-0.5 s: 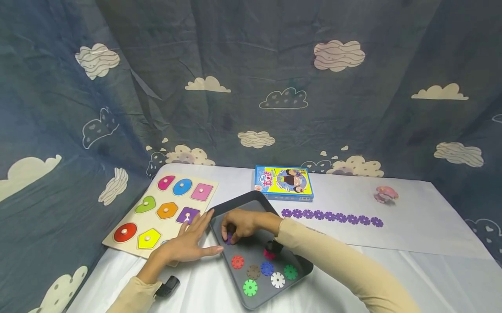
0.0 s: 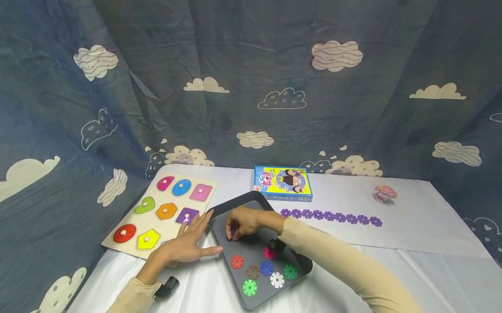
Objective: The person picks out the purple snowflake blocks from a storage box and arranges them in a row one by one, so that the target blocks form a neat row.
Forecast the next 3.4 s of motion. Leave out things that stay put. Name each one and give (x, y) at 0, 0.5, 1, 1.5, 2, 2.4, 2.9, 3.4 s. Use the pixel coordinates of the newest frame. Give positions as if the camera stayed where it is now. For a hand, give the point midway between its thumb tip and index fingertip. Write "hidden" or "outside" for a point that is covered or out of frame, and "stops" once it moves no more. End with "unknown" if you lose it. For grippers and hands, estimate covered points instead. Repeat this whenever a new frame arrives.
purple snowflake block: (233, 231) (257, 217) (299, 201) (343, 205) (381, 213) (388, 219) stops
right hand: (240, 239) (262, 221) (301, 203) (345, 202) (384, 210) (392, 215) (392, 219) (393, 219)

